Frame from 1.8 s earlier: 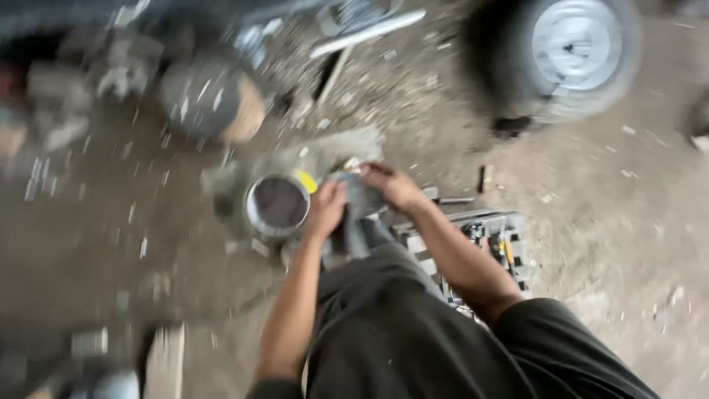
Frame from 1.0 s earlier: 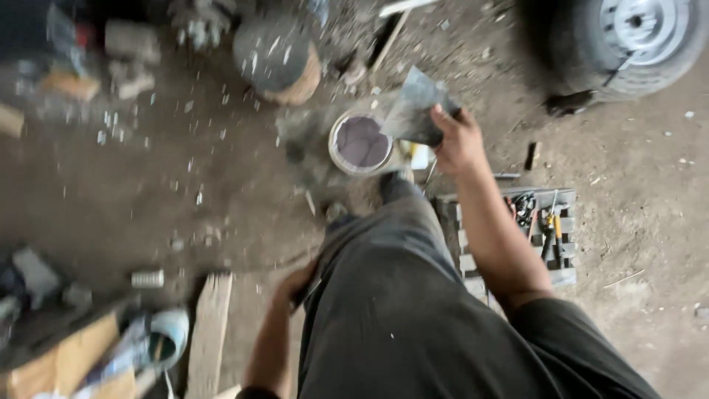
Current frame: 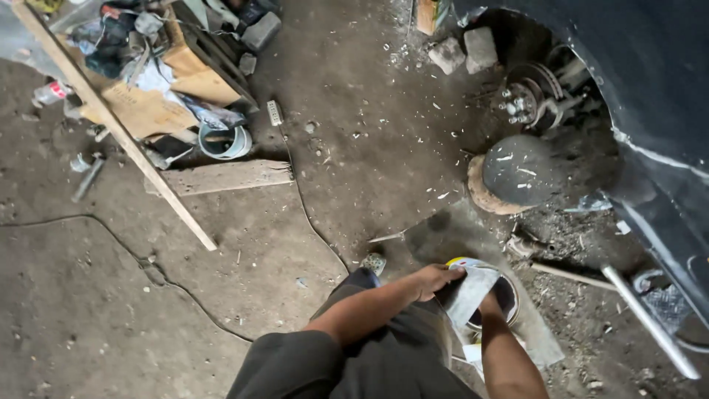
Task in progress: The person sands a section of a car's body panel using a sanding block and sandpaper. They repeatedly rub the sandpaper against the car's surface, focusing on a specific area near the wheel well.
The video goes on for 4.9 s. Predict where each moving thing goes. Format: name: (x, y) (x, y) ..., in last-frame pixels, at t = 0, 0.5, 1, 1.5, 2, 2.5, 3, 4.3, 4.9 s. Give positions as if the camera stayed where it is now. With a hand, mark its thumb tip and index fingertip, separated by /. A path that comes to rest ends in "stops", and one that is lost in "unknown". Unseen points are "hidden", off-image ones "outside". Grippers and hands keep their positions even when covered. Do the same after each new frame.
metal spreader used as a mixing palette: (465, 294) (443, 286) (485, 234) (526, 267) (545, 255) (526, 252) (530, 258) (527, 267) (552, 246)
metal spreader with black grip: hidden hidden (523, 312) (588, 324) (540, 282) (533, 286) (545, 291) (568, 307) (575, 324)
left hand: (463, 270)/(466, 278) (447, 265)/(443, 263) (480, 218)/(487, 223) (537, 250)/(529, 251) (546, 237)/(552, 251) (526, 236)/(532, 237) (529, 236)/(538, 241) (526, 248)/(535, 258) (533, 219)/(543, 226)
right hand: (467, 268)/(463, 262) (480, 288)/(479, 284) (525, 331)/(534, 321) (591, 365)/(609, 352) (529, 311)/(530, 300) (507, 308)/(519, 299) (520, 309)/(537, 297) (568, 347)/(584, 335) (551, 326)/(569, 312)

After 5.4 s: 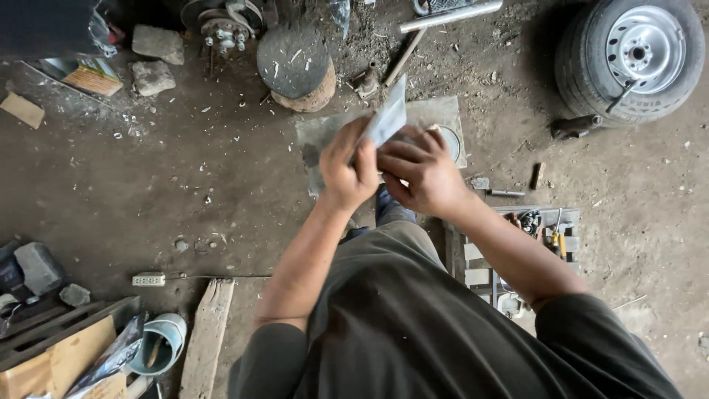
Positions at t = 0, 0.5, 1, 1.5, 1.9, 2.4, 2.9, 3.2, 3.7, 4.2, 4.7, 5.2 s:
metal spreader used as a mixing palette: (385, 117) (370, 122) (377, 133) (376, 132) (364, 117) (371, 129) (401, 151) (403, 156) (372, 149) (343, 141) (321, 145) (325, 155)
metal spreader with black grip: (405, 141) (419, 143) (411, 130) (449, 121) (419, 145) (424, 141) (454, 115) (407, 114) (374, 108) (341, 99) (314, 108) (313, 116)
round metal can lid: (443, 144) (443, 144) (443, 144) (443, 144) (443, 144) (443, 144) (443, 144) (443, 144) (443, 144) (442, 157) (393, 148) (376, 157)
small white tube of red hardener: (442, 153) (442, 153) (442, 153) (442, 153) (442, 153) (442, 153) (442, 153) (442, 153) (462, 130) (495, 133) (459, 103) (386, 99)
left hand: (368, 131)/(371, 113) (343, 114)/(350, 107) (354, 122)/(370, 129) (351, 126)/(353, 124) (332, 121)/(338, 109) (345, 128)/(353, 121) (368, 122)/(380, 120) (381, 138)/(387, 136) (348, 136)/(353, 132) (319, 132)/(324, 124) (295, 144)/(300, 135) (297, 151)/(302, 146)
right hand: (391, 173)/(378, 154) (422, 164)/(415, 137) (421, 164)/(411, 140) (487, 140)/(464, 100) (435, 162)/(424, 154) (459, 169)/(442, 166) (484, 117)/(460, 102) (466, 116)/(438, 114) (424, 176)/(441, 169) (458, 177)/(471, 176) (421, 165)/(433, 147) (413, 142)/(410, 133)

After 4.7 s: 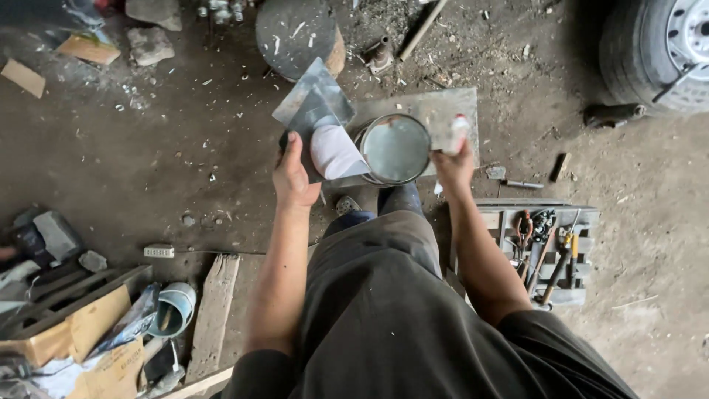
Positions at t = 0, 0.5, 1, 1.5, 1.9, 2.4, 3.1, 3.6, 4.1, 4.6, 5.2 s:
metal spreader used as a mixing palette: (321, 135) (326, 145) (354, 160) (356, 162) (357, 164) (357, 163) (333, 143) (345, 144) (393, 148) (407, 130) (403, 154)
metal spreader with black grip: (314, 93) (313, 102) (346, 108) (346, 113) (349, 113) (348, 113) (319, 100) (334, 115) (386, 112) (402, 91) (413, 94)
yellow can of body filler: (385, 152) (385, 152) (385, 152) (385, 152) (385, 152) (385, 152) (385, 152) (377, 177) (414, 180) (430, 156) (430, 156)
round metal can lid: (395, 149) (371, 165) (371, 165) (371, 165) (371, 165) (371, 165) (371, 165) (373, 177) (415, 177) (440, 158) (440, 158)
small white tube of red hardener: (458, 134) (421, 131) (377, 150) (375, 147) (381, 146) (384, 145) (402, 131) (409, 185) (445, 195) (451, 186) hidden
left hand: (292, 134)/(299, 123) (295, 141)/(301, 133) (330, 145)/(336, 151) (331, 147)/(338, 156) (335, 147)/(342, 158) (335, 147)/(342, 160) (307, 143)/(315, 132) (322, 142)/(327, 139) (367, 142)/(374, 137) (381, 121)/(386, 117) (376, 126)/(393, 116)
right hand: (434, 150)/(449, 132) (424, 130)/(422, 117) (389, 147)/(382, 123) (396, 142)/(382, 130) (403, 140)/(386, 129) (406, 139)/(391, 130) (405, 126)/(399, 127) (412, 157)/(415, 160) (450, 171)/(446, 170) (446, 159)/(454, 150) (455, 91)/(437, 78)

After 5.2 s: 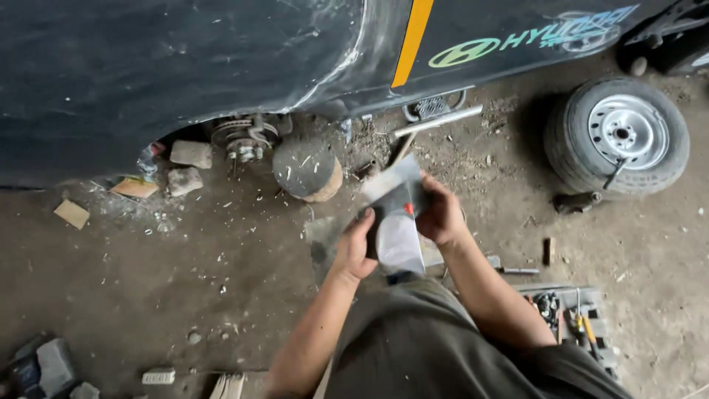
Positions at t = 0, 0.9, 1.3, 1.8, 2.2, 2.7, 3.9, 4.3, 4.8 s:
metal spreader used as a mixing palette: (393, 227) (362, 186) (354, 180) (351, 179) (367, 176) (362, 180) (371, 187) (356, 187) (367, 179)
metal spreader with black grip: (395, 183) (392, 185) (398, 195) (416, 180) (395, 190) (407, 203) (399, 190) (417, 200) (393, 193)
left hand: (370, 207)/(382, 199) (348, 192)/(359, 187) (337, 180)/(344, 176) (330, 186)/(342, 176) (357, 193)/(356, 170) (331, 181)/(337, 173) (354, 189)/(362, 184) (327, 189)/(335, 179) (359, 201)/(355, 179)
right hand: (427, 179)/(412, 170) (401, 215)/(384, 191) (408, 228)/(393, 203) (425, 204)/(414, 172) (388, 236)/(374, 213) (416, 224)/(404, 204) (411, 219)/(399, 198) (417, 225)/(406, 208) (386, 241)/(372, 223)

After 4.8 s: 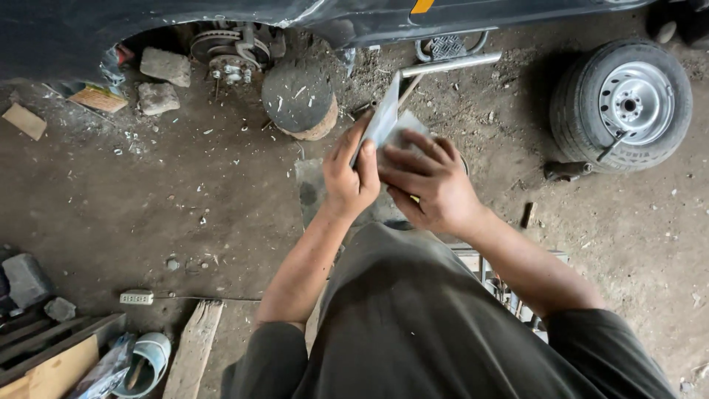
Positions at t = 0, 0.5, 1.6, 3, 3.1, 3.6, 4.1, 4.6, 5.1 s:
metal spreader used as a mixing palette: (380, 116) (371, 121) (373, 127) (359, 118) (357, 111) (366, 120) (372, 126) (369, 125) (358, 109)
metal spreader with black grip: (405, 136) (429, 150) (410, 127) (416, 117) (407, 137) (407, 131) (413, 129) (434, 113) (399, 140)
left hand: (368, 142)/(367, 116) (341, 114)/(351, 107) (358, 125)/(366, 118) (334, 116)/(337, 110) (339, 115)/(337, 106) (355, 126)/(352, 108) (358, 127)/(359, 114) (354, 135)/(361, 135) (353, 138)/(345, 111)
right hand: (391, 188)/(379, 167) (430, 172)/(419, 152) (414, 165)/(407, 141) (416, 162)/(411, 136) (405, 181)/(396, 158) (408, 181)/(402, 155) (413, 173)/(404, 148) (432, 150)/(428, 112) (400, 183)/(384, 163)

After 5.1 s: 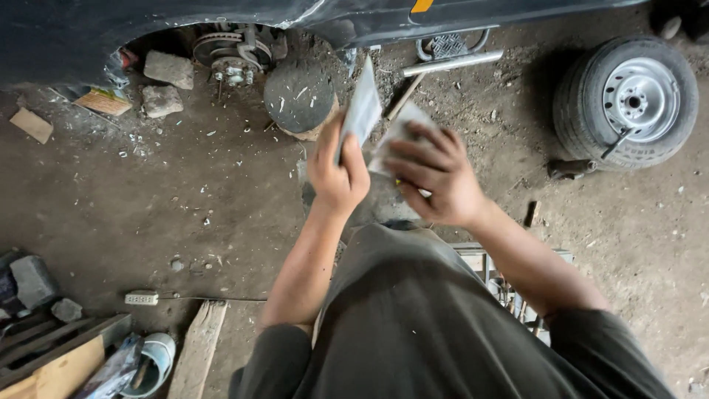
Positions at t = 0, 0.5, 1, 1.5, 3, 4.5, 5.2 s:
metal spreader used as a mixing palette: (360, 107) (365, 126) (366, 121) (376, 126) (361, 111) (380, 113) (377, 121)
metal spreader with black grip: (401, 139) (436, 120) (413, 122) (416, 121) (406, 134) (416, 110) (434, 153)
left hand: (355, 136)/(347, 110) (336, 121)/(343, 114) (352, 120)/(358, 120) (360, 127)/(365, 116) (336, 115)/(338, 107) (372, 143)/(371, 115) (344, 114)/(355, 104)
right hand: (402, 182)/(386, 161) (433, 158)/(430, 124) (414, 174)/(408, 148) (425, 166)/(414, 137) (403, 185)/(388, 164) (405, 168)/(391, 146) (431, 173)/(419, 150)

